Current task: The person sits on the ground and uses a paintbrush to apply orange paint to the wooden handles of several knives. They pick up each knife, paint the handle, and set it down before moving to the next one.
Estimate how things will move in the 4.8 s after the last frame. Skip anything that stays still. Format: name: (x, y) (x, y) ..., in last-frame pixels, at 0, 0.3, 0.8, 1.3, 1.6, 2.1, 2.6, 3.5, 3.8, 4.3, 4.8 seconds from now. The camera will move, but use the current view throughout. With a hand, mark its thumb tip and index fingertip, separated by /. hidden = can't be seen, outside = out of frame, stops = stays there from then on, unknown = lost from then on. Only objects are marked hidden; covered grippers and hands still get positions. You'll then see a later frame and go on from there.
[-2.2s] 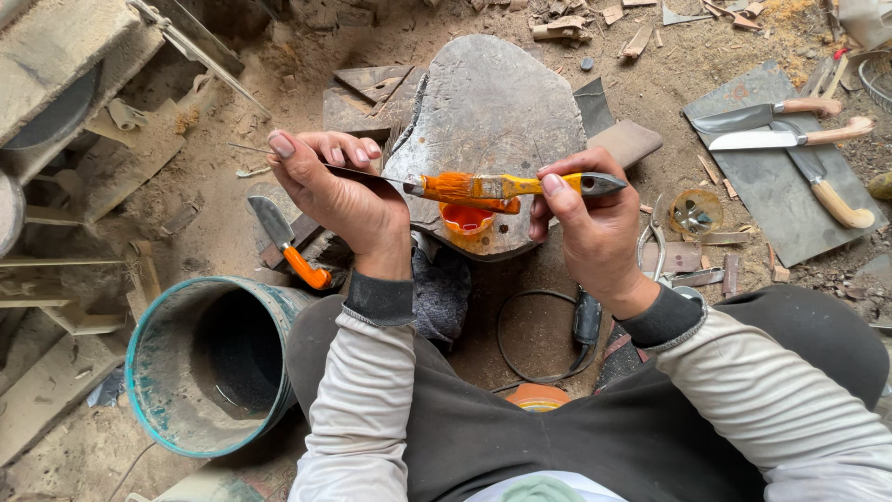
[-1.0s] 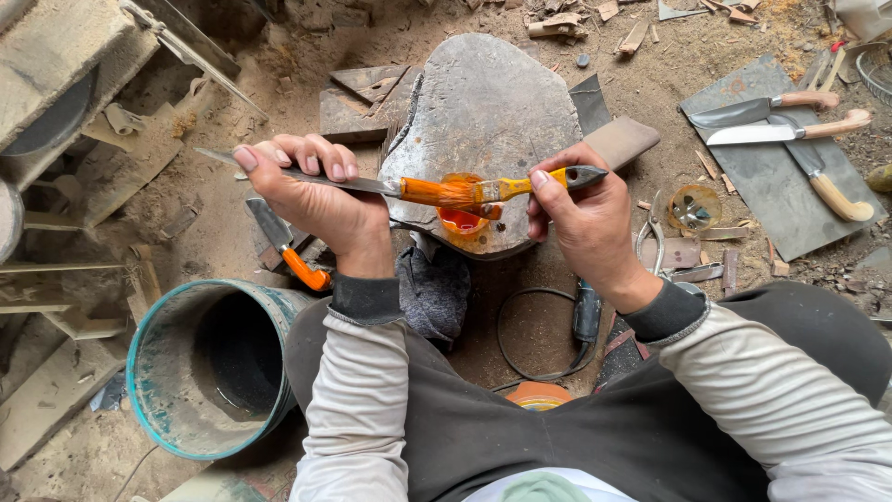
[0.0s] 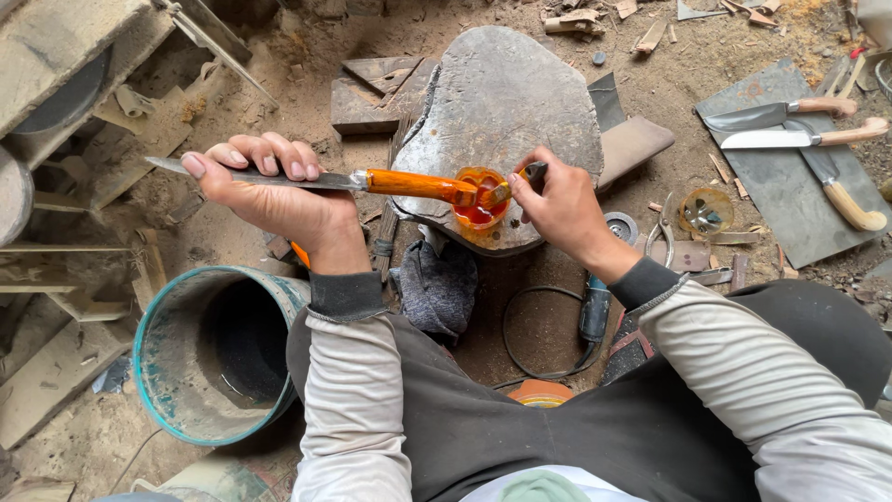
yellow-handled paintbrush: (510, 187) (528, 172) (559, 160) (565, 162) (546, 165) (561, 167) (562, 177) (512, 169) (536, 175) (531, 178) (540, 168)
knife with orange-painted handle: (332, 181) (325, 177) (331, 175) (328, 179) (332, 177) (335, 177) (332, 169) (363, 158) (338, 159) (321, 160) (335, 164)
left hand: (172, 162)/(242, 165) (171, 162)/(234, 160) (174, 163)/(237, 161) (175, 172)/(238, 174) (187, 173)/(247, 175) (194, 170)/(253, 173) (196, 160)/(240, 121) (233, 135)/(264, 96) (200, 147)/(228, 108) (173, 148)/(180, 126) (208, 124)/(226, 125)
right hand: (512, 179)/(518, 177) (540, 162)/(543, 164) (598, 148)/(594, 145) (605, 151)/(600, 151) (586, 156)/(580, 153) (589, 158)/(587, 157) (590, 173)/(589, 168) (549, 167)/(543, 159) (567, 173)/(559, 169) (542, 168)/(542, 170) (562, 158)/(560, 160)

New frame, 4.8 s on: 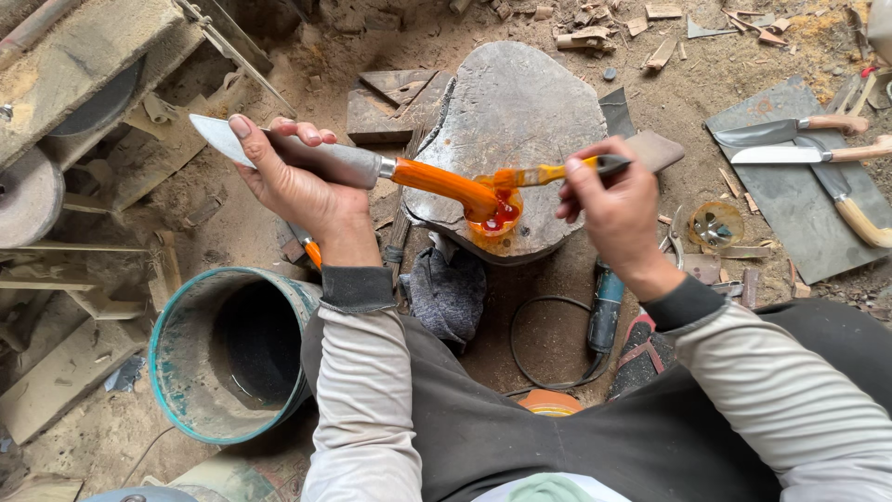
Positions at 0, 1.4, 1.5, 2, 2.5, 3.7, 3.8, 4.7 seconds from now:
yellow-handled paintbrush: (552, 173) (573, 180) (578, 177) (586, 184) (592, 184) (588, 163) (570, 173) (573, 172)
left hand: (237, 126)/(252, 128) (248, 130)/(275, 127) (238, 133)/(261, 129) (229, 138)/(243, 132) (217, 154)/(258, 128) (221, 171)/(246, 130) (211, 175)/(227, 122) (214, 167)/(244, 139)
right hand: (573, 162)/(571, 165) (609, 168)/(601, 168) (613, 167)/(608, 167) (618, 168)/(615, 173) (613, 178)/(608, 177) (615, 157)/(614, 157) (585, 166)/(585, 168) (601, 160)/(599, 162)

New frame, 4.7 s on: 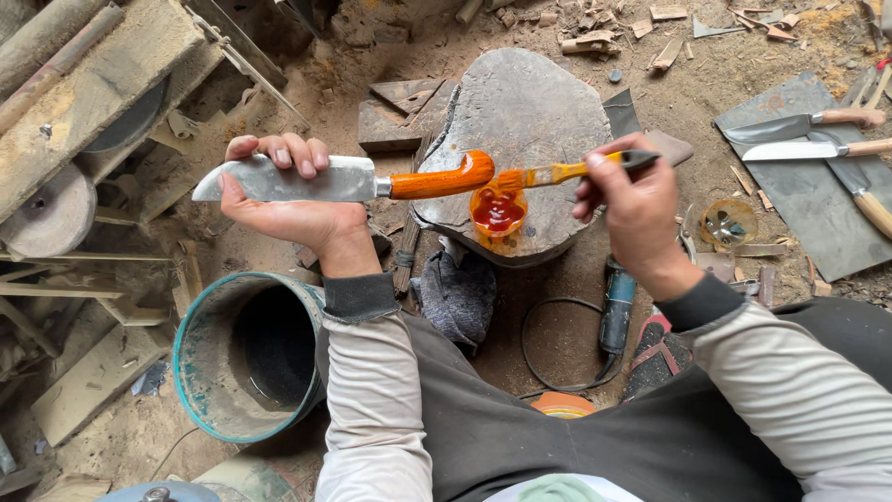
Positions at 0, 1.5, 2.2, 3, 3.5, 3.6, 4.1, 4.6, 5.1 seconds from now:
yellow-handled paintbrush: (569, 170) (574, 170) (539, 185) (537, 174) (542, 175) (550, 175) (591, 159) (613, 141) (562, 201)
knife with orange-painted handle: (348, 180) (350, 190) (329, 189) (396, 178) (404, 179) (396, 178) (359, 187) (353, 185) (359, 179)
left hand: (221, 176)/(248, 149) (224, 195)/(257, 171) (193, 192)/(205, 133) (278, 165)/(299, 110) (286, 164)/(310, 110) (279, 166)/(302, 113) (239, 181)/(256, 132) (245, 190)/(257, 149) (245, 191)/(255, 145)
right hand: (595, 157)/(594, 160) (599, 162)/(599, 162) (547, 175)/(552, 177) (579, 160)/(571, 158) (582, 162)/(574, 160) (585, 162)/(579, 161) (634, 145)/(627, 144) (664, 121)/(657, 129) (570, 212)/(581, 201)

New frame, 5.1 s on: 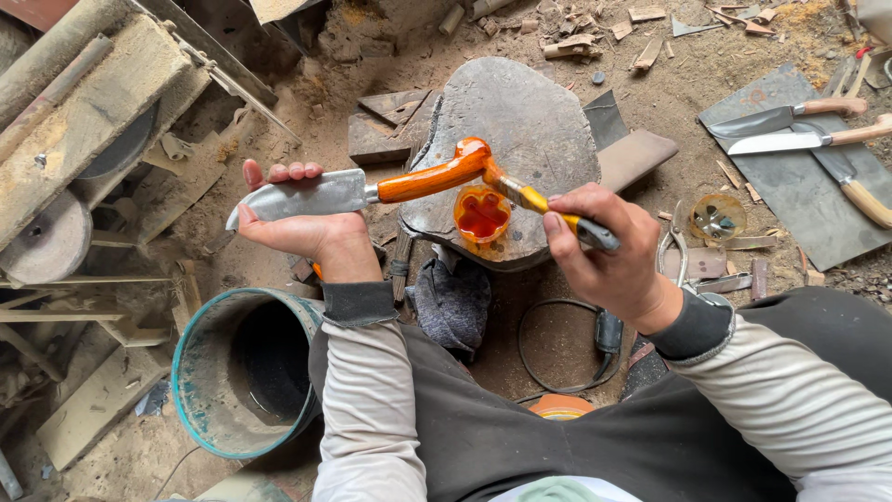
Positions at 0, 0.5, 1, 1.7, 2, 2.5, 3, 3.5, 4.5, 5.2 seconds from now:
yellow-handled paintbrush: (544, 204) (578, 185) (640, 130) (568, 173) (537, 191) (518, 201) (521, 203) (522, 204) (535, 199) (563, 185)
knife with orange-painted handle: (350, 191) (350, 171) (405, 181) (386, 204) (396, 203) (391, 202) (389, 203) (394, 203) (350, 201) (344, 201)
left hand: (238, 207)/(247, 162) (207, 173)/(237, 114) (301, 133)/(353, 118) (242, 180)/(317, 170) (243, 185)/(314, 180) (239, 195)/(306, 189) (234, 195)/(302, 189) (241, 192)/(309, 186) (193, 227)/(263, 214) (197, 221)/(258, 210)
right hand: (551, 214)/(561, 202) (597, 191)/(604, 188) (709, 170)/(682, 182) (615, 156)/(613, 161) (579, 184)/(574, 180) (554, 206)/(553, 195) (556, 210)/(554, 200) (555, 210)/(551, 199) (554, 213)/(549, 201) (584, 186)/(581, 182)

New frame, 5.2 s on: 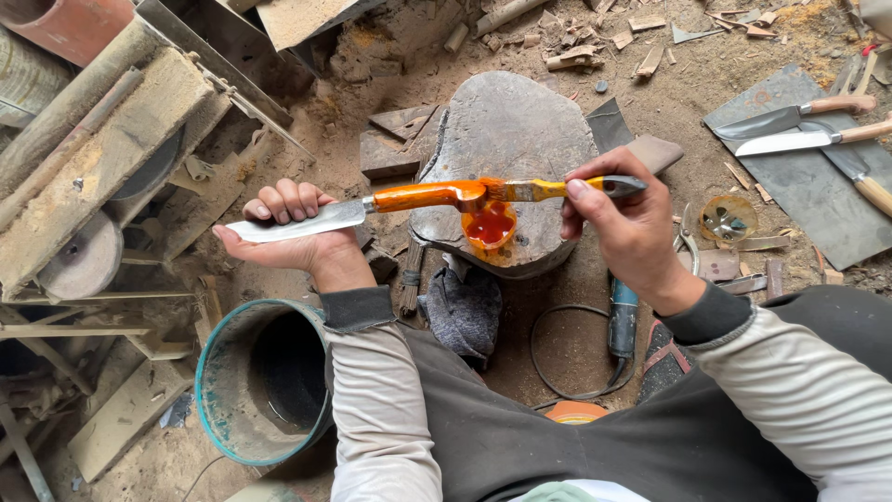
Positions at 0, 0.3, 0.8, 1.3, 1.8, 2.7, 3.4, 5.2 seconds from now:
yellow-handled paintbrush: (557, 188) (570, 177) (530, 186) (566, 185) (586, 166) (595, 175) (593, 177) hidden
knife with orange-painted handle: (348, 211) (357, 216) (397, 217) (327, 218) (252, 243) (327, 235) (329, 231) (338, 230)
left hand: (209, 233)/(266, 221) (205, 224)/(269, 215) (249, 210)/(313, 204) (181, 213)/(249, 206) (162, 170)/(198, 190) (300, 180)/(301, 204) (314, 196)/(296, 207) (402, 50)/(377, 24)
right hand: (578, 189)/(575, 185) (589, 170)/(589, 171) (559, 179)/(556, 178) (599, 163)/(604, 166) (627, 156)/(625, 161) (633, 165)/(629, 171) (627, 162)/(624, 170) outside

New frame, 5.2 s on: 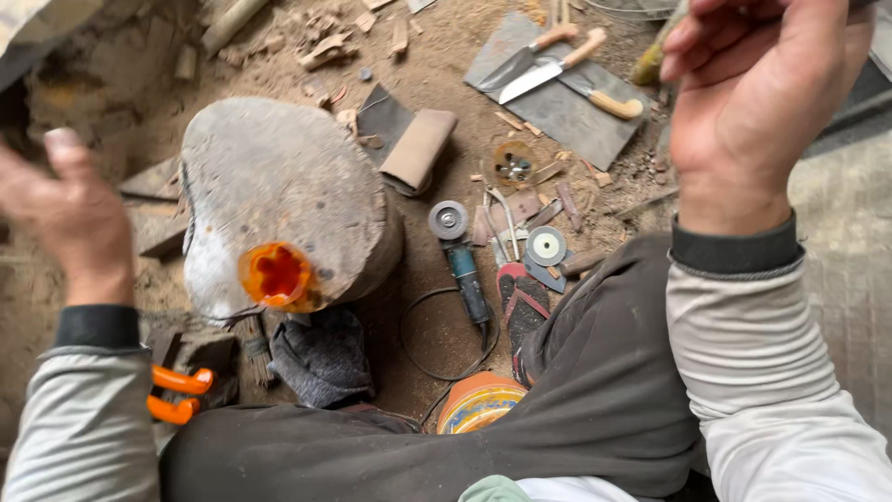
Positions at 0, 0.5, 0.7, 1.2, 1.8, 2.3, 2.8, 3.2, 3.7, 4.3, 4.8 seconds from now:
yellow-handled paintbrush: hidden outside outside (586, 12) (444, 24) (256, 216) (298, 254) (298, 259) (305, 244) (315, 225) (305, 186)
knife with bright blade and bare wooden handle: (552, 70) (552, 70) (552, 70) (552, 70) (389, 117) (174, 284) (119, 318) (165, 293) (158, 290) (132, 294) (171, 283)
left hand: (54, 151)/(1, 131) (481, 174)/(477, 125) (453, 232)/(449, 189) (431, 315)/(417, 280) (268, 163)/(285, 128) outside outside outside/(27, 290) outside/(37, 280) outside outside/(3, 342)
right hand: outside/(744, 11) (744, 2)/outside (639, 14)/outside (590, 35)/(591, 38) (453, 113)/(447, 77) (287, 251)/(243, 193) (306, 251)/(304, 240) (304, 254)/(304, 244) (301, 238)/(304, 232) (318, 213)/(321, 210) (327, 156)/(330, 149)

